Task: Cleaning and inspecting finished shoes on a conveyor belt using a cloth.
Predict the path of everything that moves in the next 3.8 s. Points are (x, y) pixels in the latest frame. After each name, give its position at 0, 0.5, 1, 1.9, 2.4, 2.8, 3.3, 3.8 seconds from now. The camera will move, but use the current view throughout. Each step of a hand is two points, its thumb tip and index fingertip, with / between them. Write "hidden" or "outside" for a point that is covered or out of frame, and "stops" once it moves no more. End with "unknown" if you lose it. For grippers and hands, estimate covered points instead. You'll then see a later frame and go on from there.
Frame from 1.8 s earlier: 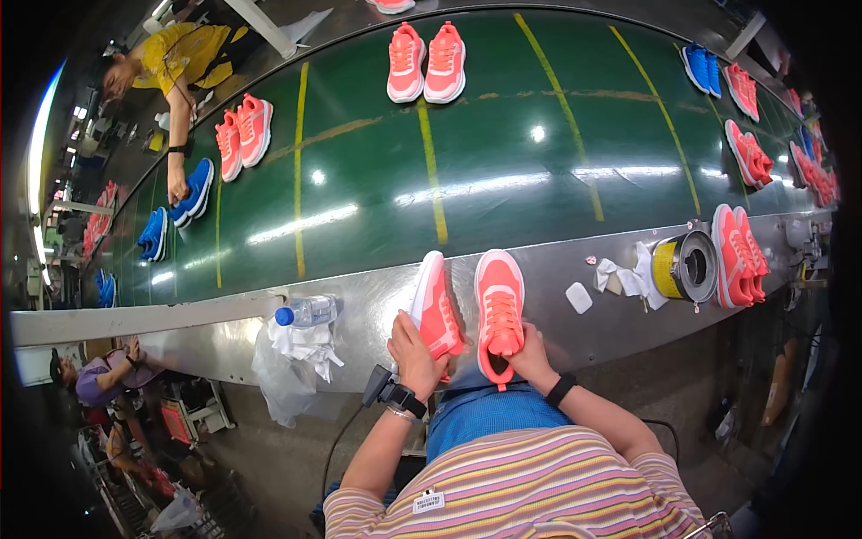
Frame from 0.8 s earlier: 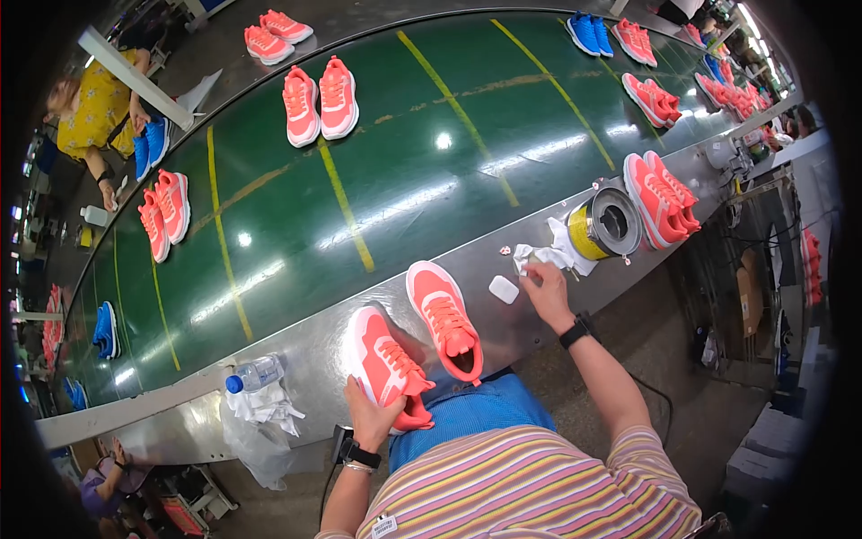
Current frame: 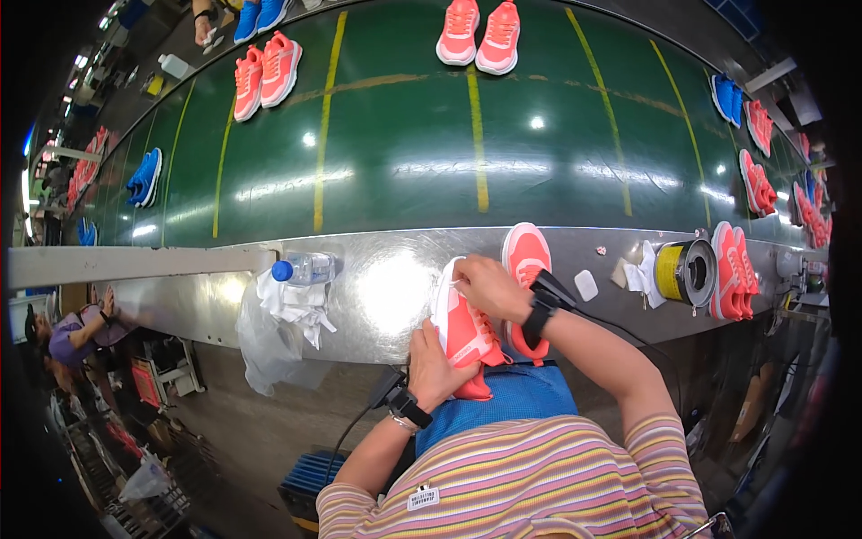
coral pink sneaker: (465, 327) (467, 327) (465, 331) (469, 313) (467, 298) (464, 293) (460, 297) (480, 291)
small white wiping cloth: (455, 274) (450, 264) (441, 289) (508, 282) (611, 255) stops
white cloth piece: (634, 278) (634, 278) (634, 278) (634, 278) (614, 316) (629, 291) (634, 269) (634, 269)
left hand: (473, 362)/(430, 321) (478, 362)/(434, 323) (478, 364)/(435, 325) (478, 359)/(442, 314) (463, 339)/(443, 296) (462, 336)/(450, 295) (462, 339)/(449, 301) (478, 341)/(462, 290)
right hand: (460, 279)/(461, 273) (455, 265)/(457, 266) (456, 280)/(457, 278) (527, 276)/(525, 272) (596, 324)/(607, 303) (624, 295)/(628, 289) (580, 300)/(583, 292) (530, 328)/(549, 286)

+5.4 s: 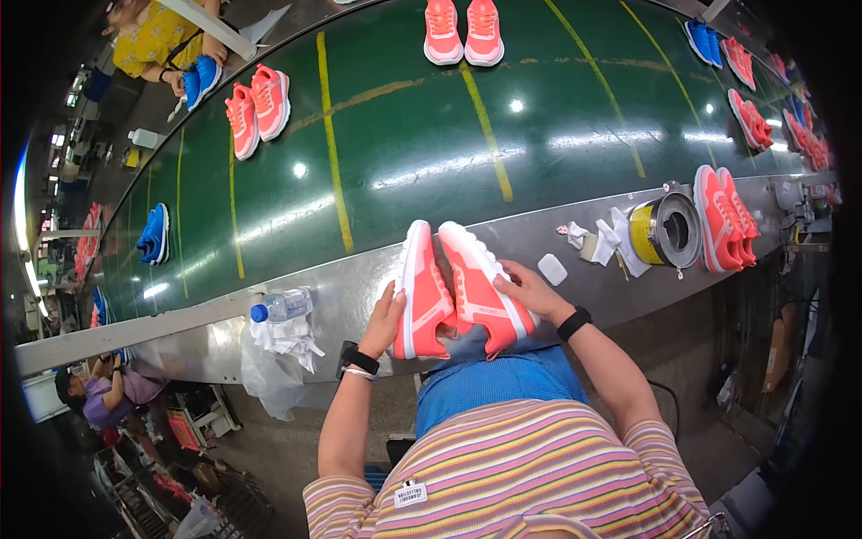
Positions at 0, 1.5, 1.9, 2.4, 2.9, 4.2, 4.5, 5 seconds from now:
coral pink sneaker: (423, 296) (417, 265) (410, 293) (392, 294) stops
coral pink sneaker: (482, 288) (482, 249) (477, 258) (478, 265) (459, 257) (450, 262) (446, 261) (429, 266)
small white wiping cloth: (576, 234) (576, 234) (576, 234) (576, 234) (576, 225) (515, 276) (512, 273) (497, 267)
left hand: (399, 297)/(394, 283) (396, 269)/(418, 254) (386, 291)/(408, 280) (484, 317)/(474, 281) (499, 294)/(478, 280) (493, 293)/(479, 282) (493, 292)/(478, 281) (482, 293)/(474, 281)
right hand: (494, 284)/(494, 265) (506, 234)/(477, 227) (497, 238)/(471, 238) (492, 238)/(463, 244) (572, 239)/(571, 229) (510, 281)/(508, 277) (508, 277)/(503, 273) (492, 273)/(489, 269)

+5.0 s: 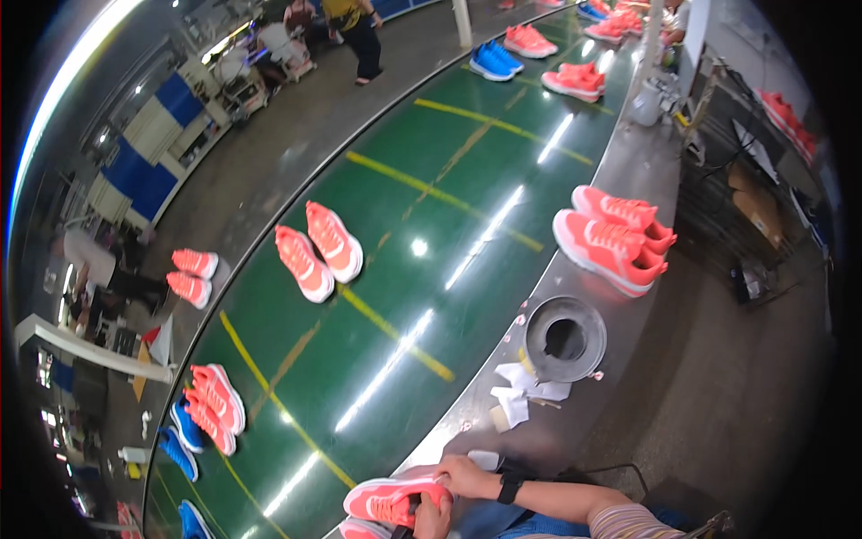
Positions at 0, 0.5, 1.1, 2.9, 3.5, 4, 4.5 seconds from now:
coral pink sneaker: (393, 500) (399, 487) stops
small white wiping cloth: (440, 476) (451, 470) (471, 487) outside outside outside (480, 511)
left hand: (447, 495)/(438, 487) (450, 486)/(438, 483) (448, 494)/(434, 488) outside outside outside outside
right hand: (444, 477)/(440, 475) (455, 470)/(448, 469) (474, 490)/(467, 485) outside outside outside (478, 512)/(472, 505)

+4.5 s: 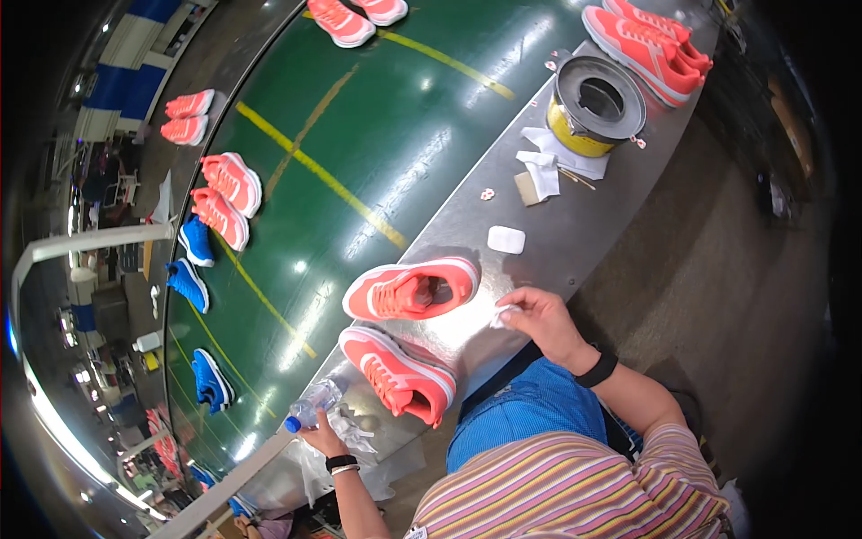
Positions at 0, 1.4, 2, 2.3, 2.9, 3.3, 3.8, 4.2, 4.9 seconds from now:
small white wiping cloth: (502, 317) (463, 271) (470, 279) (475, 279) (476, 273) (473, 274) (485, 323) (467, 282) (466, 274)
left hand: (321, 410)/(302, 409) (468, 306)/(460, 294) (457, 289)/(464, 302) (460, 289)/(465, 301) (459, 295)/(465, 308) (458, 291)/(463, 309) (449, 287)/(449, 311) stops
right hand: (499, 320)/(492, 310) (464, 272)/(457, 269) (472, 278)/(467, 272) (472, 277)/(469, 273) (466, 275)/(466, 275) (466, 276)/(465, 275) (488, 313)/(485, 310) (477, 285)/(473, 282) (474, 272)/(469, 270)

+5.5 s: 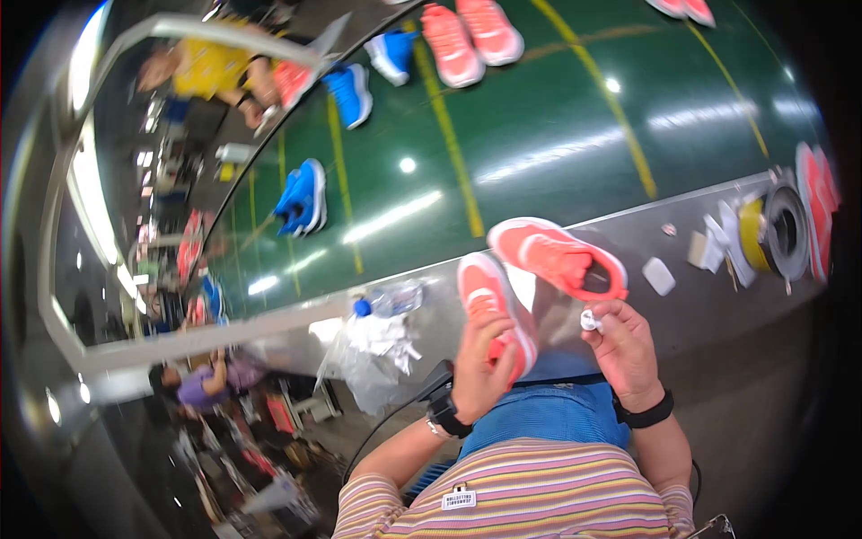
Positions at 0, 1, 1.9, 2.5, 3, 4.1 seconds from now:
small white wiping cloth: (590, 321) (446, 309) (450, 312) (475, 329) (620, 290) (615, 286)
left hand: (511, 347)/(505, 322) (417, 317)/(410, 282) (400, 315)/(419, 288) (398, 304)/(363, 284) (402, 326)/(388, 313) (601, 290)/(592, 293)
right hand: (601, 319)/(596, 307) (441, 307)/(438, 299) (444, 309)/(441, 302) (479, 326)/(476, 318) (620, 291)/(619, 285) (612, 288)/(615, 283)

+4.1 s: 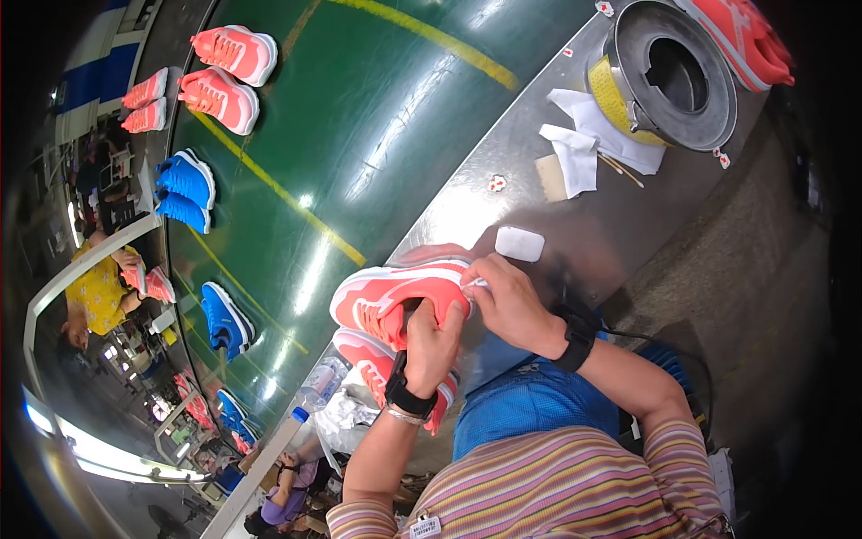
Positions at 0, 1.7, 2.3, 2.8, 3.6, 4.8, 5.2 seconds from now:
coral pink sneaker: (380, 372) (380, 372) (380, 372) (380, 372) (380, 372) (325, 40) outside
coral pink sneaker: (399, 302) (392, 304) (394, 301) (403, 281) (397, 348) outside outside
small white wiping cloth: (474, 284) (454, 281) (452, 278) (511, 291) (494, 287) (491, 300) (491, 300)
left hand: (457, 301)/(455, 305) (461, 308)/(461, 305) (455, 307)/(455, 303) (409, 251)/(421, 258) (484, 384)/(466, 361) (391, 341)/(388, 326) (290, 315)/(268, 301)
right hand: (472, 288)/(472, 281) (464, 285)/(454, 283) (457, 284)/(451, 283) (504, 291)/(502, 281) (514, 296)/(500, 284) (454, 35)/(422, 4) outside

